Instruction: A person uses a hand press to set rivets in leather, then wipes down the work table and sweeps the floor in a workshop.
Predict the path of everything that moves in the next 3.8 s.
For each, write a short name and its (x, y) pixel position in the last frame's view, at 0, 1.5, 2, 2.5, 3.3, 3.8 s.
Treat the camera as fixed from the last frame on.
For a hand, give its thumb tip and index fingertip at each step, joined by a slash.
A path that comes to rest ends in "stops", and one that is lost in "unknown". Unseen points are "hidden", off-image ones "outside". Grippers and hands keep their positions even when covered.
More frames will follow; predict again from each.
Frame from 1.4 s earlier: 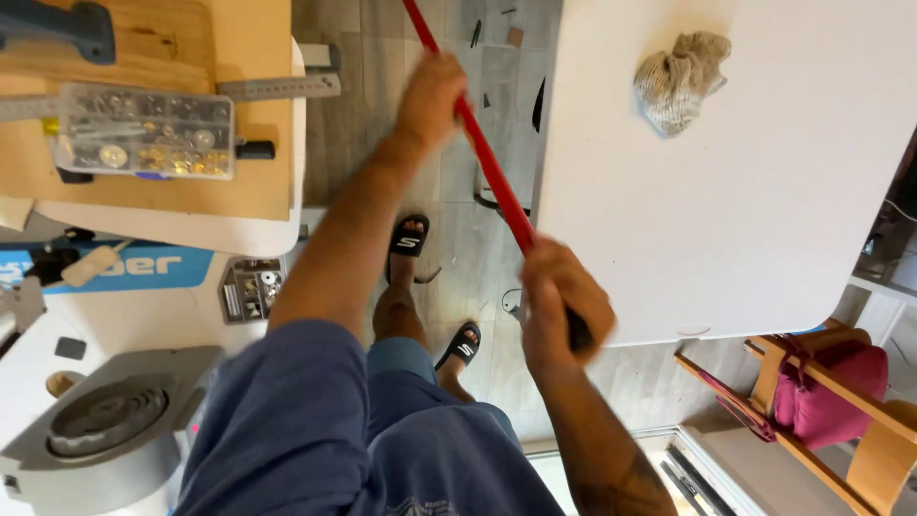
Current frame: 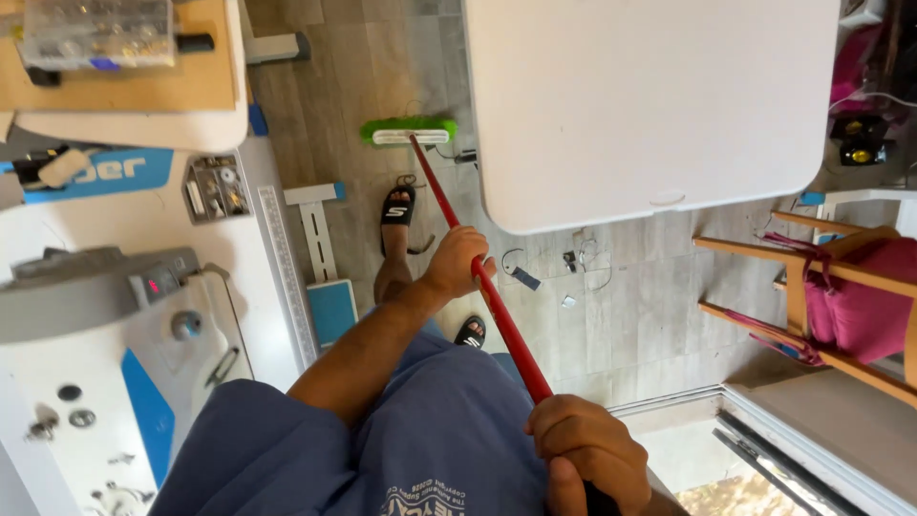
red-handled broom with green bristles: (473, 265) (735, 459) (693, 374) (715, 369) (682, 380) (743, 460)
pile of leather scraps and threads: (562, 268) (673, 348) (664, 312) stops
left hand: (491, 261)/(472, 266) (710, 429)/(685, 435) (641, 341)/(636, 342) (692, 391)/(681, 390) (645, 419)/(641, 414) (672, 419)/(652, 426)
right hand: (557, 455)/(557, 476) outside (774, 499)/(766, 506) outside outside outside

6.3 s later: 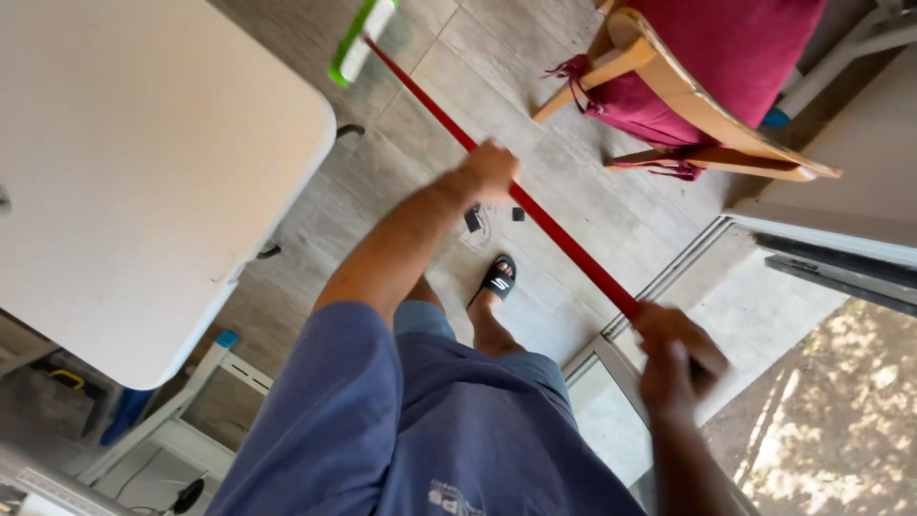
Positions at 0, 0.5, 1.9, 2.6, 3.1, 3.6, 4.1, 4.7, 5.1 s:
red-handled broom with green bristles: (494, 172) (471, 159) outside outside outside outside outside outside outside
wooden chair with red cushion: (688, 86) (688, 86) (687, 65) outside outside outside outside stops
left hand: (505, 199)/(508, 187) (526, 230)/(512, 239) outside outside unknown
right hand: (665, 335)/(646, 351) (625, 370)/(591, 380) (671, 95)/(673, 133) outside outside outside unknown

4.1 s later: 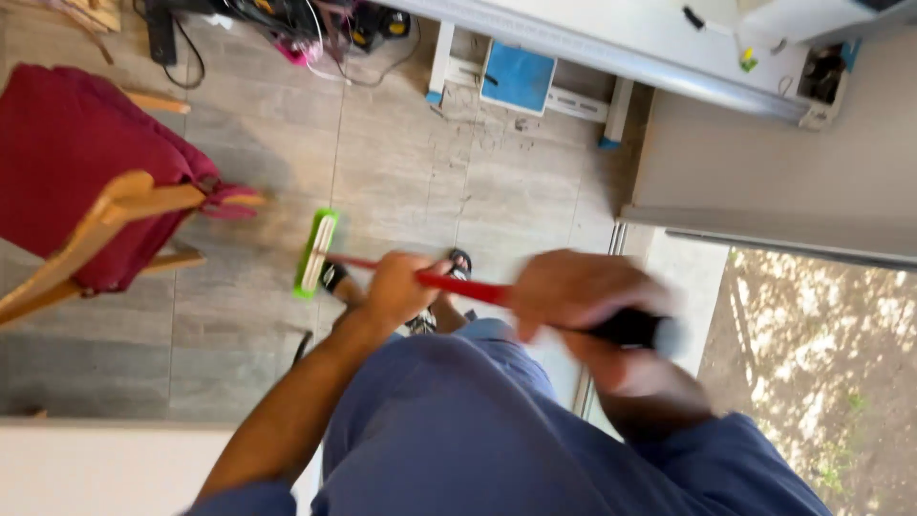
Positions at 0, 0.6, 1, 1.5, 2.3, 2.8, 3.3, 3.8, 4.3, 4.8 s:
red-handled broom with green bristles: (430, 281) (569, 281) (522, 234) (525, 274) (596, 267) (545, 262) (566, 325) (574, 263) (610, 261) (595, 210)
left hand: (447, 266)/(425, 284) (553, 323)/(544, 320) (485, 259)/(481, 259) (496, 325)/(493, 321) (552, 283)/(551, 276) (517, 299)/(507, 298) (587, 382)/(578, 385) (552, 288)/(543, 292) (602, 261)/(577, 273) (588, 241)/(586, 245)
right hand: (580, 346)/(568, 319) outside (521, 384)/(514, 392) (599, 455)/(603, 452) (585, 376)/(572, 382) (550, 432)/(545, 439) unknown

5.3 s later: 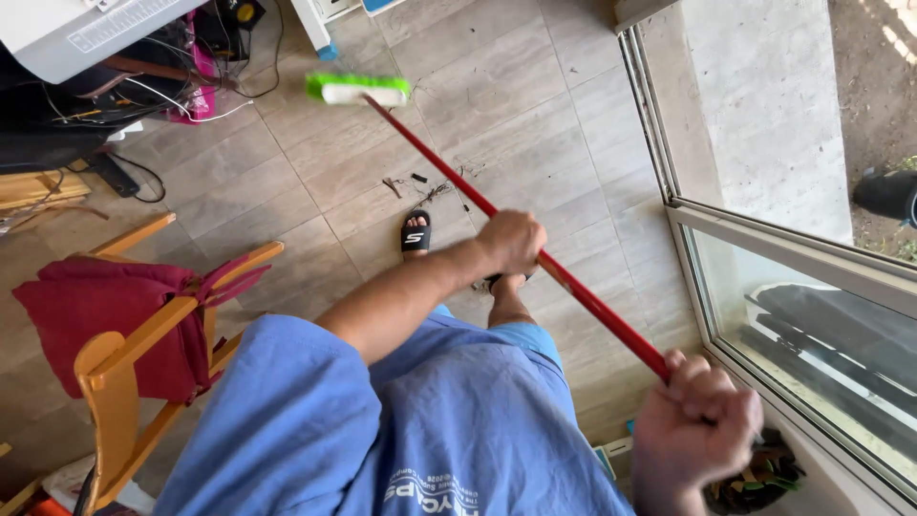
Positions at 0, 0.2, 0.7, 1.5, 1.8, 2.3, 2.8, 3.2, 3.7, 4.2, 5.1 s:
red-handled broom with green bristles: (494, 215) (511, 257) (512, 179) (477, 255) (506, 242) (633, 266) (616, 316) (644, 290) (532, 286) (383, 307) (565, 292)
left hand: (539, 254)/(528, 252) (572, 284)/(550, 300) (536, 227)/(528, 233) (520, 244)/(504, 257) (520, 226)/(514, 232) (614, 258)/(612, 263) (612, 354)/(597, 354) (633, 294)/(630, 297) (542, 318)/(546, 321) (467, 308)/(459, 316) (582, 251)/(578, 262)
right hand: (751, 395)/(705, 426) (752, 463)/(751, 478) (559, 449)/(561, 438) outside (533, 435)/(540, 457) outside outside outside/(714, 515) outside outside (772, 451)/(777, 454)

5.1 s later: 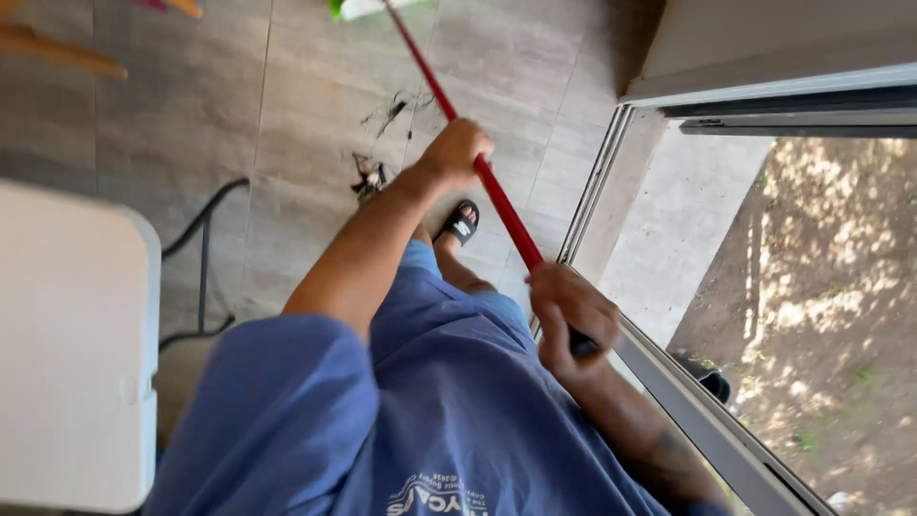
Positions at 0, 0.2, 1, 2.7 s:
red-handled broom with green bristles: (466, 140) (471, 195) (461, 375) (483, 409)
pile of leather scraps and threads: (370, 176) (370, 176) (345, 261) (340, 392)
left hand: (493, 171)/(483, 176) (504, 232)/(498, 231) (496, 386)/(495, 384) (523, 382)/(517, 379)
right hand: (566, 323)/(563, 343) (589, 366)/(574, 389) outside outside

